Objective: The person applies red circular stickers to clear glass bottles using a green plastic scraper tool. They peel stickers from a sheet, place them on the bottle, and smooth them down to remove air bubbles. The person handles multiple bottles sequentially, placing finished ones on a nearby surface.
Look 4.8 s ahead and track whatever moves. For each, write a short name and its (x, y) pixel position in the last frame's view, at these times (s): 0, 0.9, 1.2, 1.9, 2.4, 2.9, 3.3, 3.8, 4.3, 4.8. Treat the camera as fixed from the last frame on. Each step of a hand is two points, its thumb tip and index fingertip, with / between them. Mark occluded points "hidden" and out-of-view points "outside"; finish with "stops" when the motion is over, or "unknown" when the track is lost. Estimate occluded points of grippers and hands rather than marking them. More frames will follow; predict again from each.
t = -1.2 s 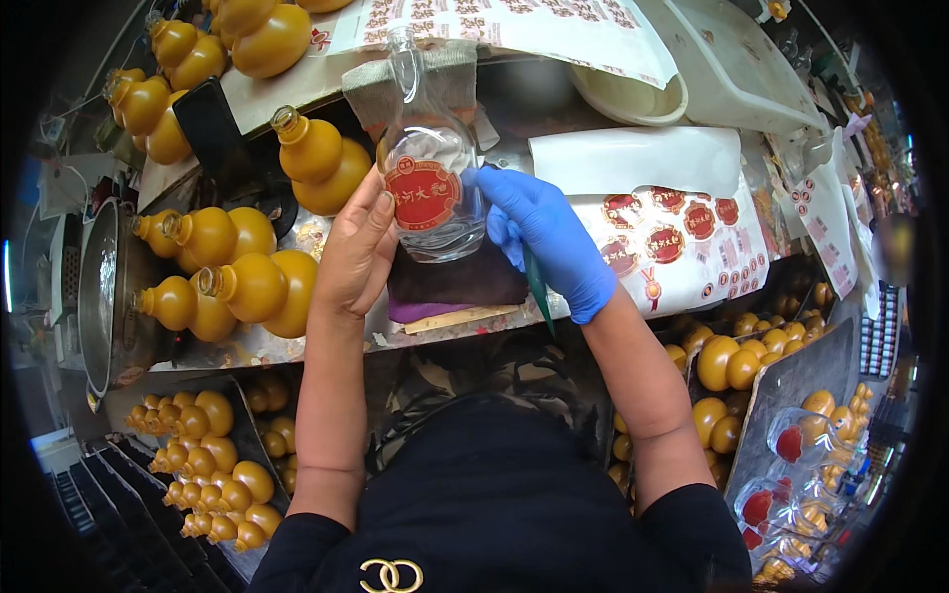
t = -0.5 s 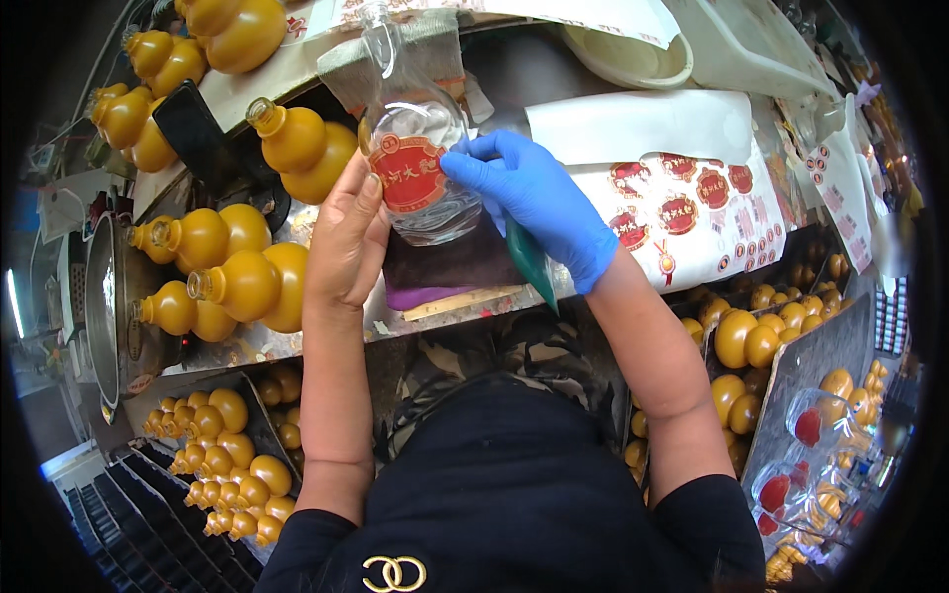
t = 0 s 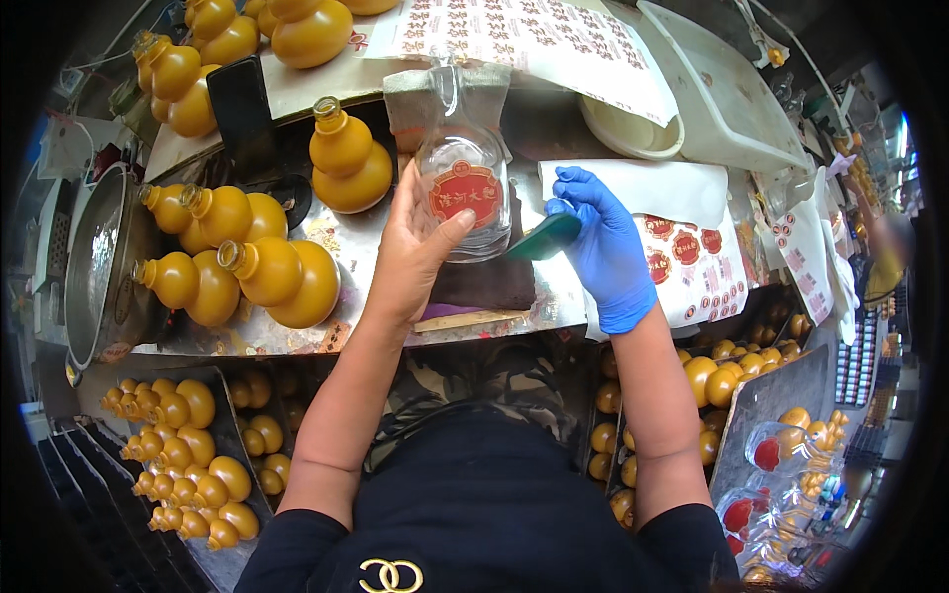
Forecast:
clear glass bottle with red label: (461, 181) (462, 175) (460, 177) (464, 182) (462, 181) (462, 177) (461, 184) (468, 179) (482, 170) (476, 179)
green plastic scraper: (546, 237) (520, 363) (512, 393) (559, 276) (525, 199) (470, 271) (512, 196) (544, 189) (460, 254) (475, 292)
left hand: (473, 215)/(433, 157) (461, 204)/(423, 163) (456, 205)/(423, 162) (464, 200)/(436, 159) (479, 229)/(421, 160) (410, 226)/(392, 169) (440, 171)/(406, 141) (424, 173)/(421, 147) (442, 171)/(441, 148) (432, 171)/(438, 149)
right hand: (581, 174)/(565, 174) (492, 411)/(491, 366) (507, 397)/(511, 375) (573, 276)/(559, 241) (529, 215)/(523, 174) (494, 271)/(481, 261) (508, 194)/(524, 178) (536, 201)/(545, 169) (501, 273)/(464, 257) (517, 289)/(482, 290)

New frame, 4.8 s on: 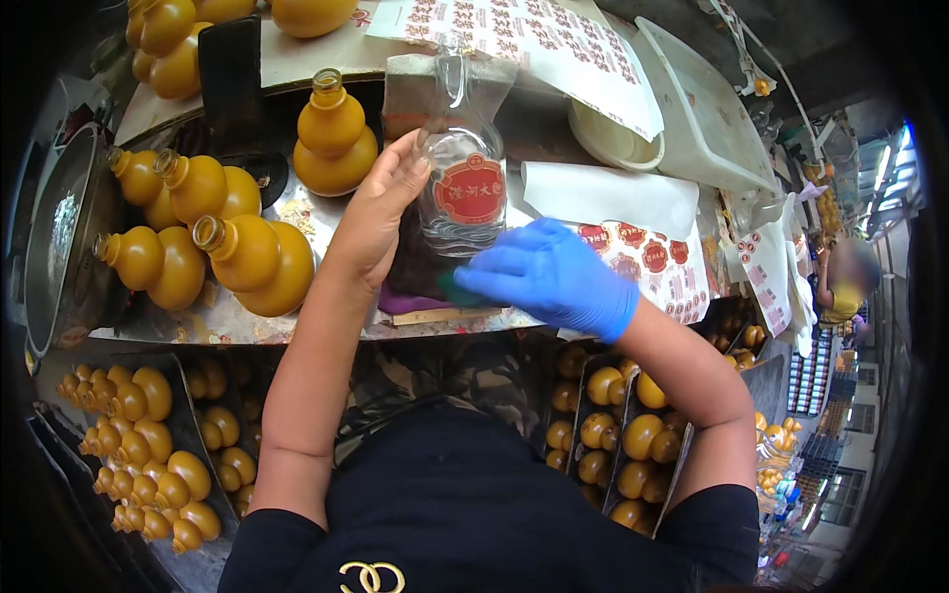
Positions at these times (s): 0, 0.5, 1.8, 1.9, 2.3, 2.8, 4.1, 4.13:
clear glass bottle with red label: (463, 170) (445, 172) (711, 501) (710, 546) outside stops
green plastic scraper: (461, 285) (471, 307) (711, 561) (721, 585) outside outside (756, 217) (755, 217)
slim lilac spray bottle: hidden hidden (748, 556) (748, 556) (748, 556) (748, 556) (789, 188) (789, 186)
left hand: (425, 158)/(430, 137) (407, 143)/(417, 132) (608, 396)/(643, 317) (619, 421)/(660, 359) (581, 441)/(617, 407) (586, 474)/(618, 443) (565, 371)/(571, 320) (565, 374)/(570, 321)
right hand: (502, 285)/(469, 283) (491, 293)/(472, 287) (768, 523)/(758, 509) (770, 549)/(767, 534) outside outside (773, 190)/(776, 203) (772, 190)/(776, 204)

